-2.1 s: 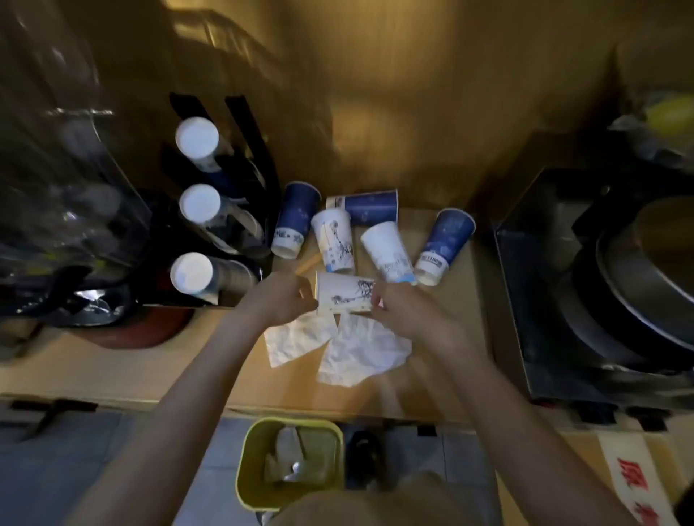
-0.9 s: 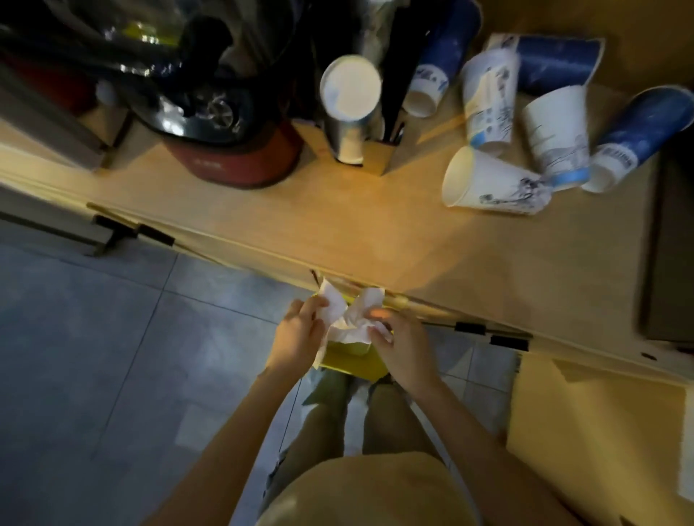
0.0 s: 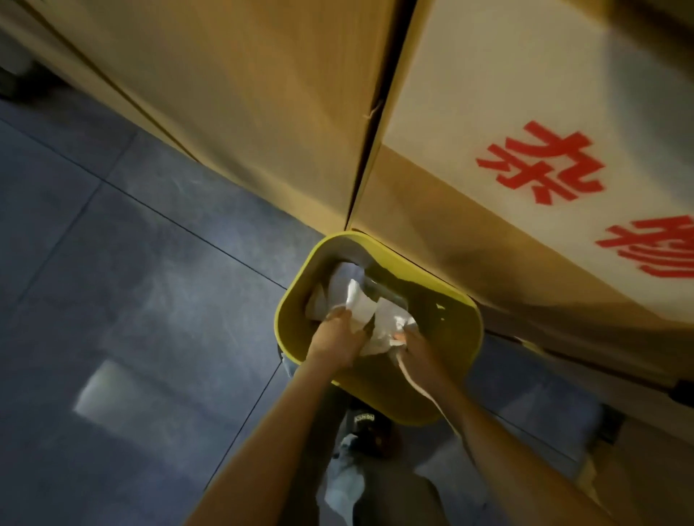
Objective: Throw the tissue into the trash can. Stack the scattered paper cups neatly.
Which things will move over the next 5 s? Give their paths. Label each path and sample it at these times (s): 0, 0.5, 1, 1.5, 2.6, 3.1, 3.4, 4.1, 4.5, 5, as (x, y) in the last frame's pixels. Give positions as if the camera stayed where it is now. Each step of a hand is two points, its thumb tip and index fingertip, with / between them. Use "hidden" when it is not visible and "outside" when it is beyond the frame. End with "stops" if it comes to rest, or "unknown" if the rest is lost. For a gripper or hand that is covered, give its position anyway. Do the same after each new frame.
left hand: (362, 327)/(352, 309) (359, 343)/(359, 346) unknown

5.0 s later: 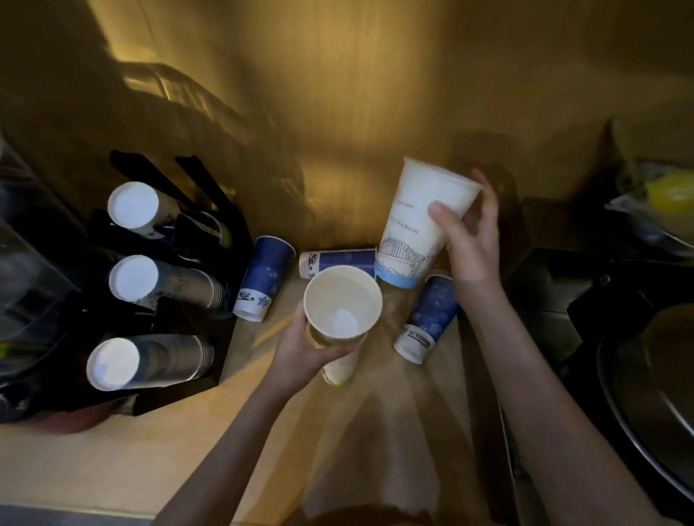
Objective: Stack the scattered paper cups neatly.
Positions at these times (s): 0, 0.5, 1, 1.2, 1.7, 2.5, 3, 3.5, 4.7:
white printed paper cup: (340, 367) (339, 373) (341, 374) (340, 374) (414, 390) (453, 413) (450, 394) stops
white printed paper cup: (342, 312) (339, 353) (341, 362) (341, 364) (421, 381) (460, 407) (455, 390) stops
white paper cup with blue base: (423, 223) (354, 306) (342, 340) (341, 344) (424, 366) (466, 399) (459, 386) stops
blue paper cup: (264, 278) (264, 278) (264, 278) (264, 278) (264, 278) (264, 278) (264, 278) (269, 264) (338, 327)
blue paper cup: (339, 262) (339, 262) (339, 262) (339, 262) (339, 262) (339, 262) (339, 262) (339, 265) (380, 265)
left hand: (358, 349)/(323, 290) (352, 375)/(332, 320) (353, 376)/(326, 318) (351, 380)/(320, 316) (431, 401)/(410, 323) (431, 410)/(429, 345) (316, 286)/(300, 259) (290, 275)/(258, 247) (348, 361)/(322, 306)
right hand: (429, 207)/(468, 172) (345, 336)/(383, 269) (336, 365)/(363, 308) (333, 367)/(364, 312) (407, 389)/(447, 337) (489, 372)/(492, 363) (381, 260)/(383, 270) (362, 248)/(370, 276) (368, 273)/(407, 243)

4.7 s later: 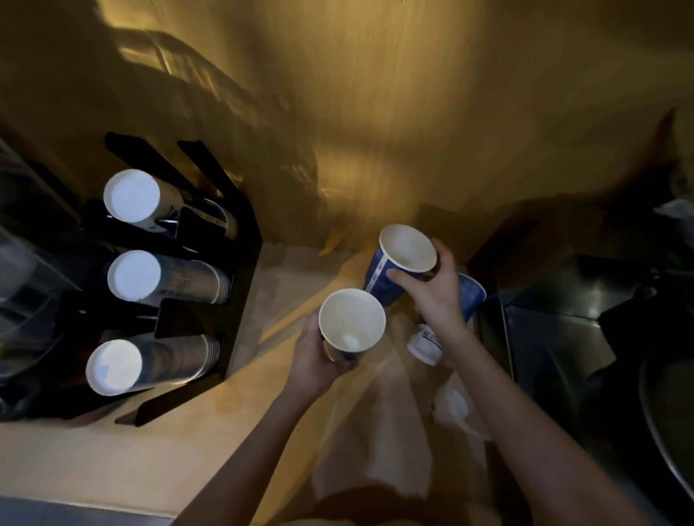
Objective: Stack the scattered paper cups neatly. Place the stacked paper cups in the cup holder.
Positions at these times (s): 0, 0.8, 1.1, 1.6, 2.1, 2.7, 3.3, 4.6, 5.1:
blue paper cup: (350, 325) (351, 336) (341, 354) (344, 351) (346, 346) (347, 346) (347, 347) (282, 249) (102, 146)
blue paper cup: (398, 264) (371, 270) (352, 317) (353, 326) (350, 327) (350, 327) (347, 333) (293, 273) (131, 181)
blue paper cup: (451, 314) (451, 314) (451, 314) (451, 314) (444, 317) (432, 290) (368, 292) (298, 296) (141, 208)
left hand: (360, 364)/(334, 305) (361, 372)/(337, 312) (358, 369)/(335, 318) (359, 371)/(335, 317) (358, 371)/(335, 314) (358, 371)/(336, 313) (360, 371)/(337, 310) (250, 280)/(266, 227) (16, 189)/outside
right hand: (386, 272)/(427, 240) (370, 294)/(403, 212) (349, 360)/(370, 269) (350, 356)/(367, 299) (453, 289)/(469, 297) (421, 295)/(442, 275) (356, 344)/(397, 273) (300, 294)/(282, 279) (89, 264)/(122, 143)

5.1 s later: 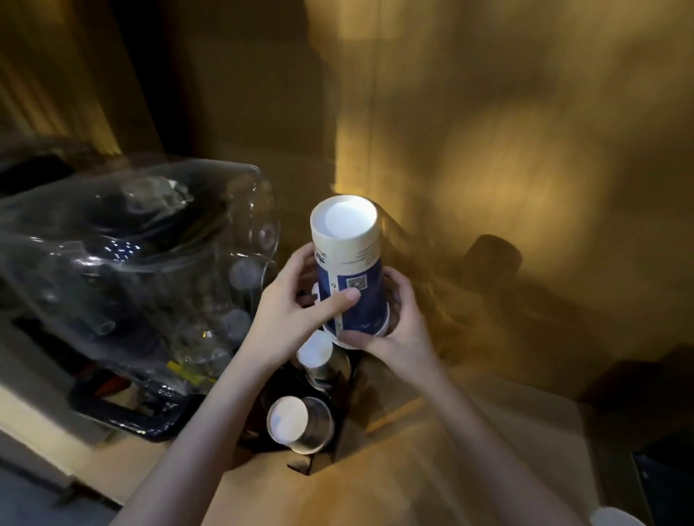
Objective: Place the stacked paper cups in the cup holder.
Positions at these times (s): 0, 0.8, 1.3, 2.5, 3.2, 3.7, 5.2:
white printed paper cup: outside outside outside outside outside (544, 443) (263, 413)
white printed paper cup: outside outside outside outside outside (548, 469) (264, 421)
white paper cup with blue base: (616, 517) (616, 517) (616, 517) (616, 517) outside (553, 493) (265, 428)
blue paper cup: (350, 266) (329, 252) (335, 270) (336, 294) stops
blue paper cup: (354, 286) (334, 266) (337, 280) (339, 302) stops
blue paper cup: (357, 304) (336, 276) (338, 286) (341, 311) stops
left hand: (360, 293)/(335, 244) (337, 246)/(310, 201) (348, 279)/(325, 242) (482, 369)/(477, 323) outside (501, 431)/(540, 509) (274, 437)/(259, 364)
right hand: (338, 336)/(375, 268) (320, 298)/(346, 250) (334, 291)/(352, 254) (471, 374)/(480, 328) outside (574, 507)/(586, 479) (262, 447)/(297, 382)

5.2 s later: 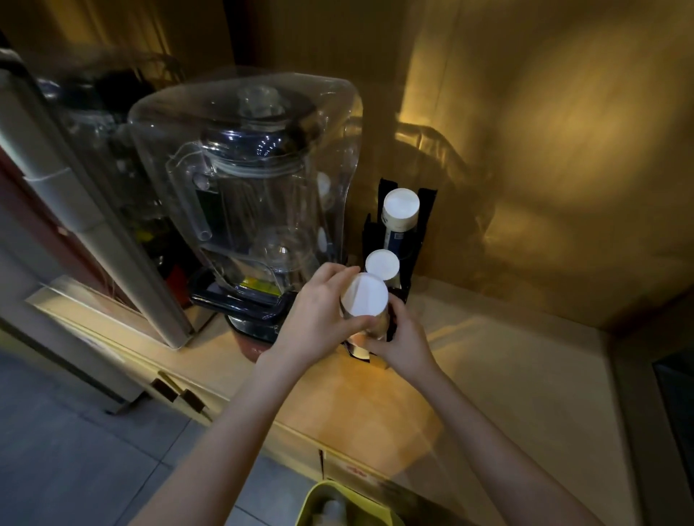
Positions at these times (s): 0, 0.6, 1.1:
white printed paper cup: (365, 302) (364, 317) (372, 317)
white printed paper cup: (367, 308) (365, 322) (374, 323)
white paper cup with blue base: (368, 313) (366, 327) (375, 328)
left hand: (378, 319)/(358, 263) (372, 332)/(356, 289) (378, 324)/(362, 291)
right hand: (353, 336)/(376, 289) (375, 325)/(376, 302) (382, 322)/(381, 306)

